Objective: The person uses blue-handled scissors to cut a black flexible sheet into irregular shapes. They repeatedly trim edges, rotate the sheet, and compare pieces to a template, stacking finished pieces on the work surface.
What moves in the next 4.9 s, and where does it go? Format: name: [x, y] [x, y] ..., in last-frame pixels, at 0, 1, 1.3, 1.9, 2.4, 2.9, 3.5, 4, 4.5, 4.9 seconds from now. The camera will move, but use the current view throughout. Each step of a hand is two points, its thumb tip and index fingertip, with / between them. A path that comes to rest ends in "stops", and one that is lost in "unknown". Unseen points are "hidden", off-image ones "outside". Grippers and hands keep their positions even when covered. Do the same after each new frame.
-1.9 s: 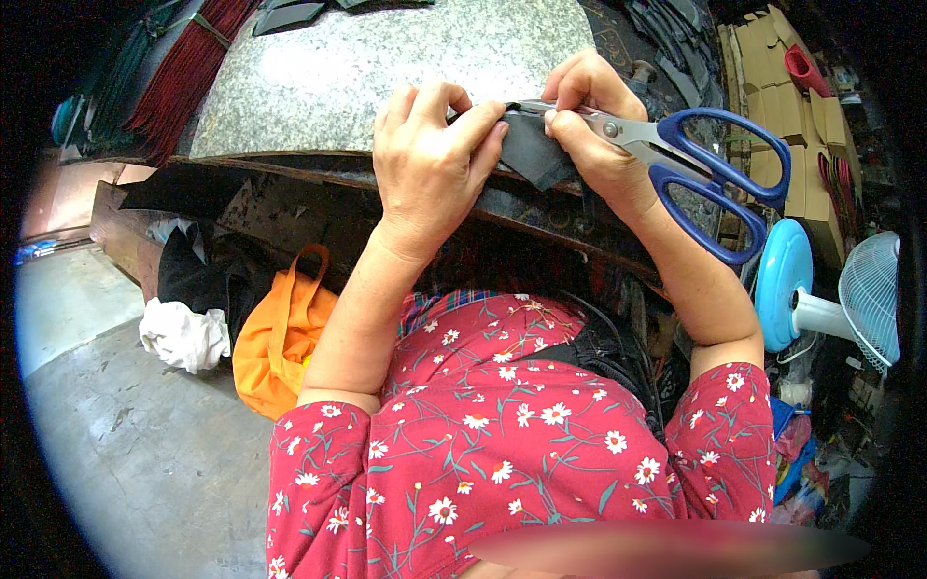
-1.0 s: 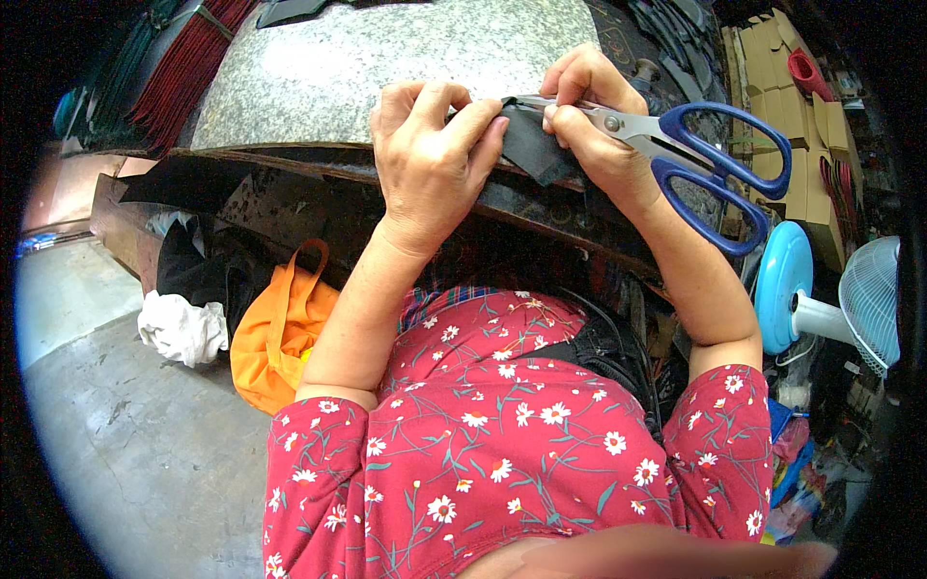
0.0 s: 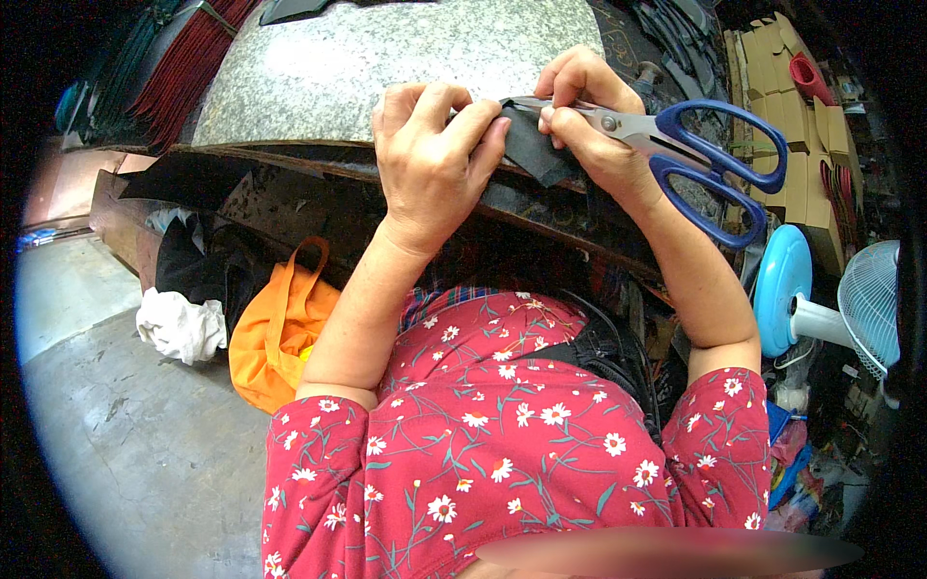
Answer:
blue-handled scissors: [656, 139] [637, 167] [645, 143] [644, 141] [681, 60] [664, 46] [681, 60] stops
black wing-shaped sheet piece: [535, 148] [520, 144] [524, 147] [520, 146] [568, 144] [573, 144] [520, 203] [524, 167] [515, 190] [509, 177]
left hand: [500, 124]/[493, 113] [492, 125]/[483, 115] [489, 124]/[483, 113] [483, 127]/[480, 116] [480, 125]/[476, 113] [470, 112]/[467, 101] [536, 80]/[541, 61] [515, 100]/[513, 82] [534, 95]/[519, 95] [503, 88]/[512, 99]
right hand: [551, 108]/[557, 105] [542, 125]/[549, 120] [538, 117]/[547, 112] [533, 110]/[540, 110] [595, 68]/[589, 49] [676, 68]/[693, 65] [584, 101]/[539, 117] [552, 103]/[543, 111] [540, 122]/[528, 104] [521, 122]/[506, 105]

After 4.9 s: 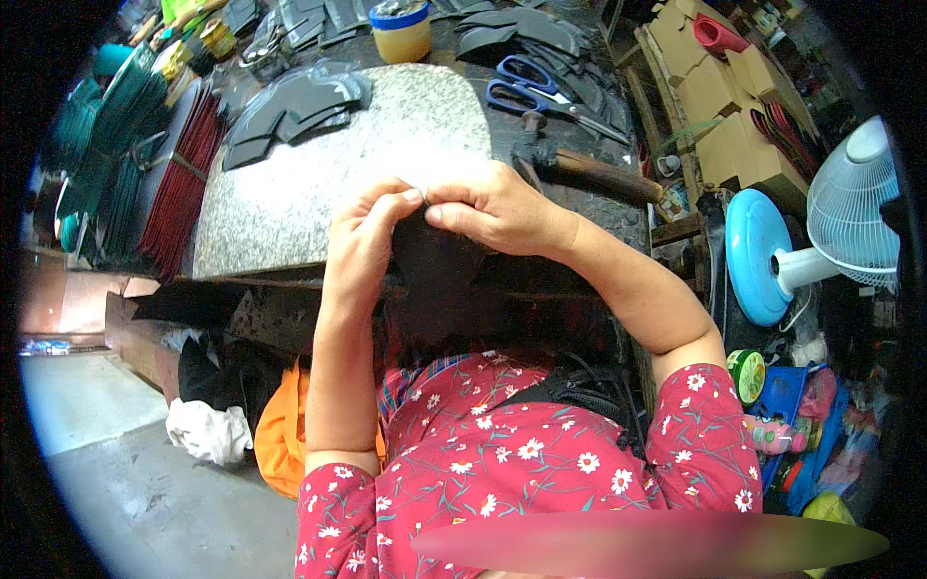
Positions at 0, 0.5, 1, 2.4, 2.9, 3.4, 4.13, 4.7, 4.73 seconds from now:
wooden-handled hammer: [579, 169] [557, 149] [555, 104] [563, 126] [464, 188] [558, 100] [489, 166] [489, 193] [492, 197]
black wing-shaped sheet piece: [435, 261] [433, 239] [432, 231] [429, 231] [425, 243] [445, 149] [452, 151] [434, 140] [434, 138]
left hand: [407, 190]/[420, 195] [410, 233]/[391, 183] [399, 217]/[366, 179] [397, 215]/[369, 195] [395, 217]/[374, 194] [410, 162]/[396, 117] [407, 168]/[402, 134] [391, 161]/[385, 131] [389, 160]/[383, 131]
right hand: [429, 214]/[418, 201] [529, 144]/[534, 113] [560, 145]/[543, 119] [578, 141]/[566, 106] [493, 193]/[473, 164] [587, 128]/[569, 88] [521, 174]/[503, 138] [521, 193]/[497, 158] [521, 196]/[497, 162]

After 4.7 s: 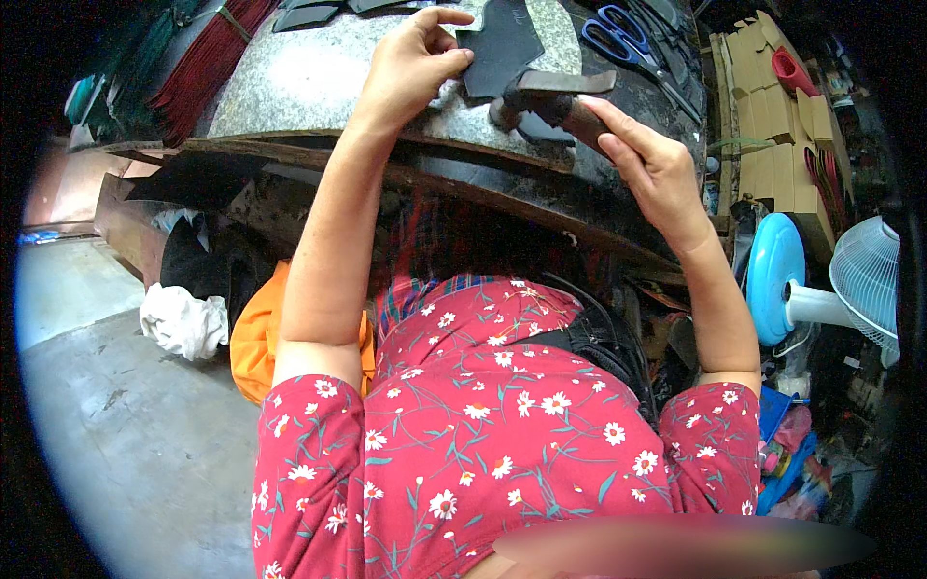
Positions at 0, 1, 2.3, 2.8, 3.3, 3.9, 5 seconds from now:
wooden-handled hammer: [579, 119] [669, 131] [555, 101] [639, 133] [672, 132] stops
black wing-shaped sheet piece: [510, 55] [497, 65] [521, 58] [503, 69] outside outside outside
left hand: [467, 57]/[465, 29] [456, 53]/[454, 25] [477, 65]/[480, 36] [476, 47]/[484, 4] [458, 29]/[447, 5] [477, 69]/[471, 55] [483, 64]/[473, 49]
right hand: [608, 128]/[593, 89] [675, 157]/[669, 120] [584, 121]/[573, 89] [657, 147]/[659, 118] [653, 13]/outside outside outside

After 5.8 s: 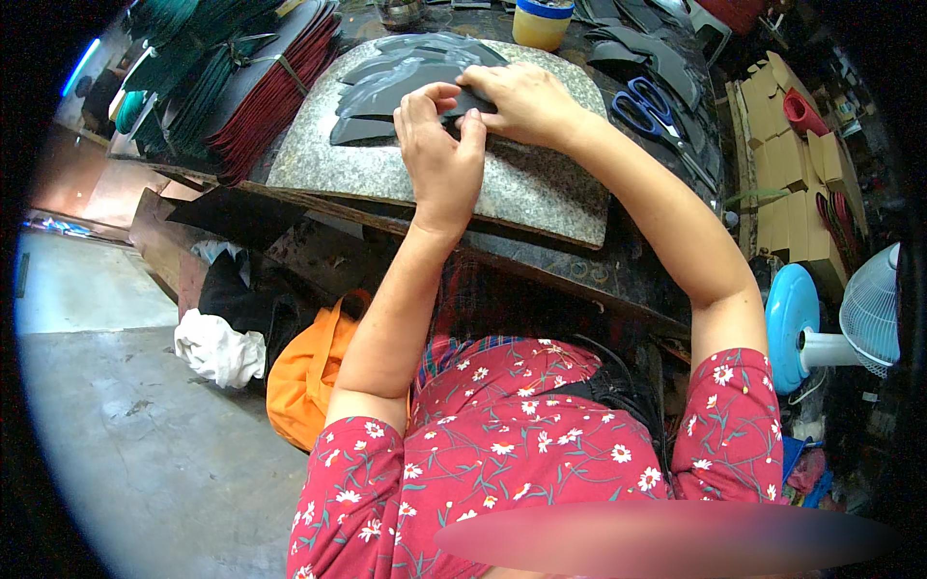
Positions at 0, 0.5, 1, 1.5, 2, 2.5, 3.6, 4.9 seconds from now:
blue-handled scissors: [666, 129] [666, 129] [666, 129] [666, 129] [666, 129] [666, 129] [666, 129] [676, 162]
black wing-shaped sheet piece: [435, 84] [486, 55] [563, 119] [588, 188] [548, 239] [542, 244] [545, 240] [537, 238]
left hand: [473, 115]/[455, 95] [509, 167]/[505, 124] [526, 160]/[526, 93] [545, 177]/[551, 129] [535, 206]/[549, 188] [566, 180]/[568, 148] [561, 193]/[552, 156] [553, 191]/[550, 156]
right hand: [465, 120]/[462, 81] [525, 51]/[523, 52] [602, 109]/[583, 101] [648, 176]/[643, 158] [686, 208]/[684, 184] [591, 168]/[593, 160] [603, 189]/[595, 176] [603, 141]/[601, 139]

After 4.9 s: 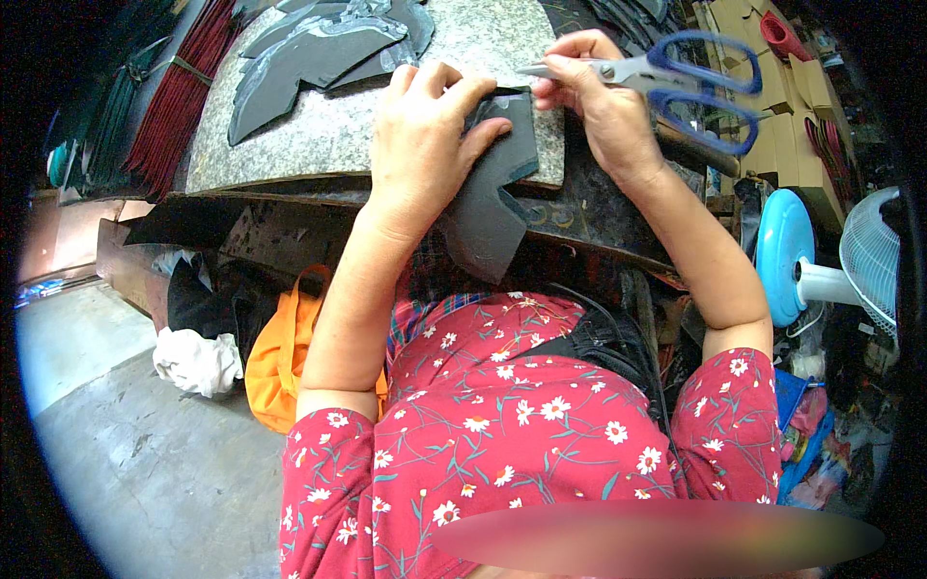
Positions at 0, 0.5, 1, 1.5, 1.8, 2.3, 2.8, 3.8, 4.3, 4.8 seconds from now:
blue-handled scissors: [649, 78] [643, 140] [624, 146] [638, 130] [611, 159] [615, 148] [618, 143] [628, 112] [616, 136] [615, 122]
left hand: [500, 126]/[489, 87] [506, 129]/[495, 101] [502, 124]/[488, 91] [488, 131]/[480, 108] [489, 132]/[481, 110] [487, 131]/[478, 113] [482, 127]/[470, 106] [481, 136]/[470, 124] [473, 135]/[460, 123] [480, 139]/[469, 127]
right hand: [553, 60]/[551, 59] [551, 108]/[555, 105] [539, 110]/[544, 110] [543, 105]/[545, 99] [534, 114]/[538, 114] [532, 114]/[531, 109] [528, 113]/[532, 113] [528, 107]/[529, 103] [524, 118]/[526, 111] [523, 119]/[525, 111]

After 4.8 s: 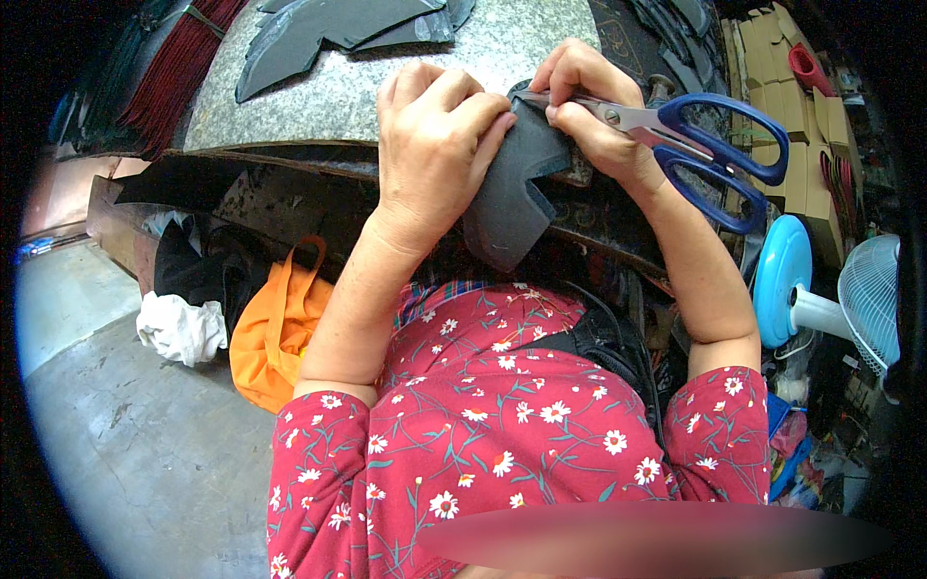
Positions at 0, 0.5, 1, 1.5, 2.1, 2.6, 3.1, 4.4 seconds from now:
blue-handled scissors: [652, 127] [659, 122] [651, 122] [683, 26] [678, 67] stops
black wing-shaped sheet piece: [513, 172] [512, 174] [513, 171] [506, 165] [555, 123] [545, 126] [542, 139] [545, 155]
left hand: [508, 123]/[498, 109] [503, 126]/[496, 115] [503, 124]/[494, 113] [484, 115]/[478, 108] [509, 83]/[509, 50] [471, 87]/[476, 65] [492, 113]/[492, 96] [516, 96]/[504, 95]
right hand: [556, 109]/[560, 102] [555, 110]/[562, 104] [545, 109]/[548, 103] [692, 51]/[702, 57] [560, 66]/[521, 74] [545, 96]/[527, 85] [546, 107]/[533, 105] [524, 110]/[505, 92]

